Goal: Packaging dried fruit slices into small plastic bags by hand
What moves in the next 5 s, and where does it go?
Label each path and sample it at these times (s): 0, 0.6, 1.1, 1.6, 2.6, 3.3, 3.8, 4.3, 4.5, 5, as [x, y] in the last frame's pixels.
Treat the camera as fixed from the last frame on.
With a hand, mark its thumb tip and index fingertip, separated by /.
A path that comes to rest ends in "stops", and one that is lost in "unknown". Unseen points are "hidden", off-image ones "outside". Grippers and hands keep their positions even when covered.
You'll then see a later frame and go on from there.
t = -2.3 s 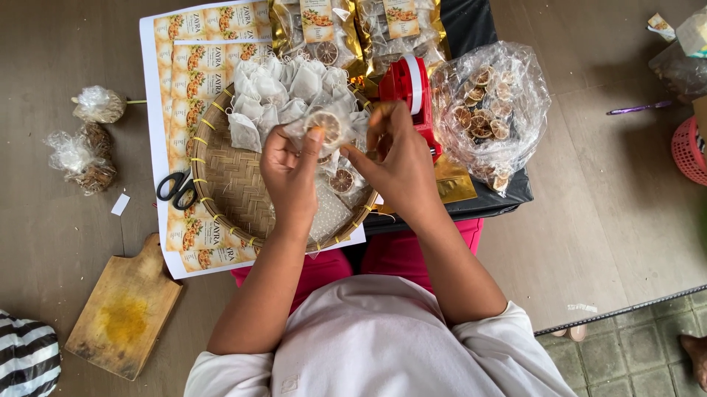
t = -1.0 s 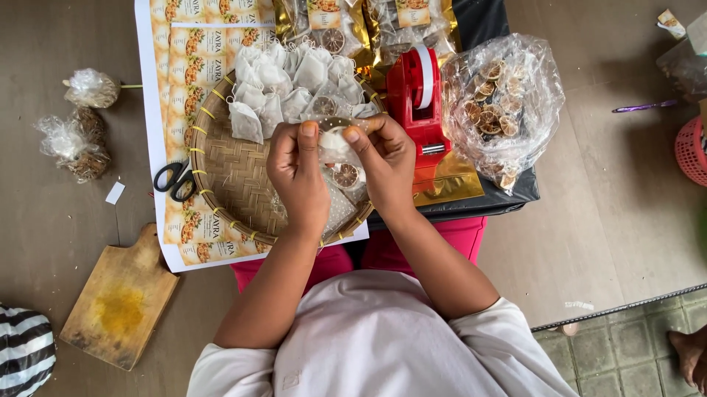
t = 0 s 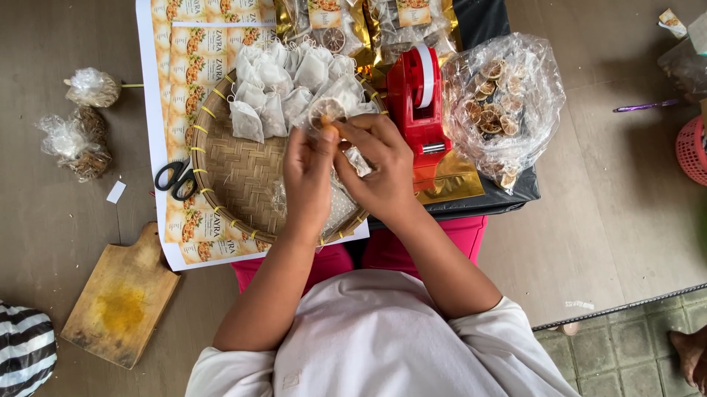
small clear sachet with dried citrus slice: [327, 112] [364, 107] [364, 117] [367, 117] [371, 125] [351, 134] hidden hidden hidden hidden
small clear sachet with dried citrus slice: hidden [329, 146] [329, 146] hidden hidden [304, 139] [329, 154] [320, 150] [326, 131] [353, 134]
left hand: [327, 139]/[334, 136] [351, 161]/[343, 140] [355, 184]/[352, 144] [337, 179]/[350, 145] [337, 179]/[342, 143] [305, 132]/[302, 121] [309, 135]/[319, 145] [297, 122]/[306, 139] [311, 129]/[317, 115] [345, 153]/[331, 117]
right hand: [334, 145]/[335, 125] [386, 101]/[389, 102] [382, 113]/[388, 111] [383, 112]/[389, 109] [393, 117]/[394, 111] [359, 153]/[353, 138] [348, 132]/[344, 135] [342, 154]/[346, 135] [344, 139]/[352, 117] [356, 120]/[359, 115]

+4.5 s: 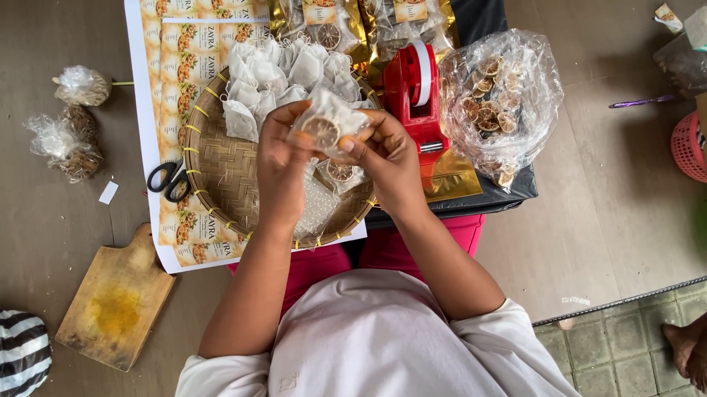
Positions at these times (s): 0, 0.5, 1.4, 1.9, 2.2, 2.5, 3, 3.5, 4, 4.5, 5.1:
small clear sachet with dried citrus slice: hidden hidden [345, 135] [339, 123] [334, 112] [333, 117] [328, 127] [349, 126] [343, 137] stops
small clear sachet with dried citrus slice: [323, 131] [350, 134] [297, 145] [297, 145] hidden hidden hidden [297, 147] [280, 126] [300, 132] [332, 143]
left hand: [307, 130]/[313, 116] [343, 154]/[328, 117] [335, 186]/[331, 169] [324, 130]/[305, 106] [320, 116]/[318, 126] [319, 121]/[315, 135] [308, 116]/[305, 131] [307, 155]/[286, 130] [292, 126]/[275, 94] [310, 141]/[278, 82] [307, 128]/[313, 146]
right hand: [341, 139]/[349, 117] [353, 120]/[357, 115] [352, 129]/[363, 119] [341, 117]/[344, 102] [347, 122]/[357, 104] [353, 116]/[360, 111] [347, 123]/[354, 118] [377, 120]/[380, 91] [371, 135]/[361, 121] [355, 114]/[354, 106] [350, 123]/[351, 134]

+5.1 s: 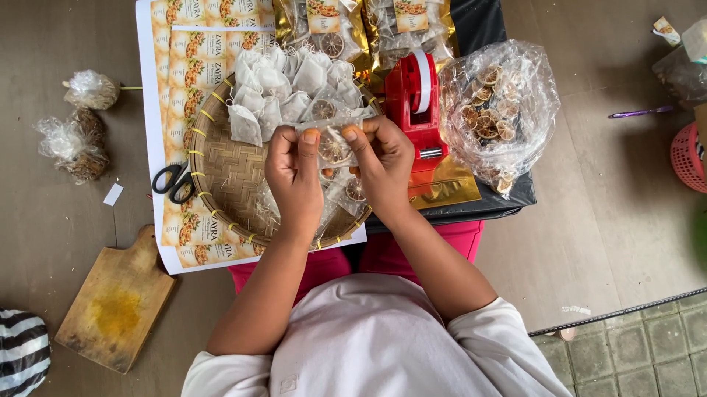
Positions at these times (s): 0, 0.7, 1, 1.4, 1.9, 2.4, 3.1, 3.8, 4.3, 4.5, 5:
small clear sachet with dried citrus slice: [334, 147] [326, 133] [334, 121] [298, 137] [282, 123] [322, 125] [322, 128] [320, 139] [310, 104] [286, 105] [284, 131]
left hand: [309, 131]/[315, 149] [300, 128]/[306, 143] [304, 113]/[311, 130] [309, 150]/[290, 115] [288, 130]/[274, 112] [312, 129]/[305, 120] [308, 130]/[301, 143] [289, 120]/[296, 145] [306, 101]/[290, 106] [275, 100]/[267, 97] [269, 134]/[268, 121]
right hand: [351, 127]/[352, 138] [341, 138]/[346, 136] [358, 122]/[359, 126] [364, 126]/[371, 106] [359, 144]/[358, 122] [340, 127]/[342, 122] [345, 120]/[346, 126] [353, 112]/[346, 131] [340, 92]/[342, 98] [348, 94]/[337, 73] [328, 109]/[334, 100]

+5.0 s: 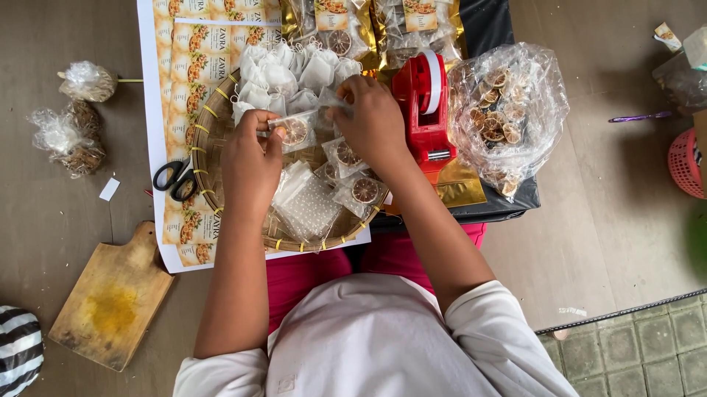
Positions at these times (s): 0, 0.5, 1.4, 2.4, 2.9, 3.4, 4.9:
small clear sachet with dried citrus slice: [348, 153] [348, 153] [348, 153] [348, 153] [350, 143] [339, 123] [339, 123]
small clear sachet with dried citrus slice: [330, 115] [341, 91] [332, 128] [304, 103] [323, 113] hidden hidden
stack of empty dotted plastic bags: [306, 202] [306, 202] [306, 202] [306, 202] [306, 202] [306, 204] [306, 176]
left hand: [276, 134]/[275, 121] [282, 112]/[280, 86] [308, 121]/[315, 145] [292, 88]/[284, 102] [303, 112]/[288, 83] [293, 191]/[277, 167] [290, 172]/[285, 148]
right hand: [336, 109]/[342, 101] [359, 97]/[373, 87] [350, 118]/[358, 127] [370, 143]/[362, 108] [367, 141]/[356, 129] [344, 209]/[335, 176] [332, 152]/[331, 135]

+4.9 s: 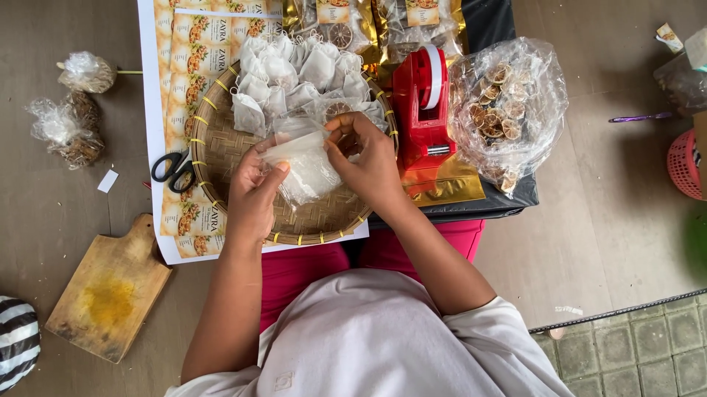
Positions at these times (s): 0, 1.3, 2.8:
left hand: [288, 164]/[283, 140] [289, 161]/[283, 149] [292, 168]/[289, 156]
right hand: [330, 144]/[329, 128] [335, 142]/[328, 144] [342, 126]/[337, 134]

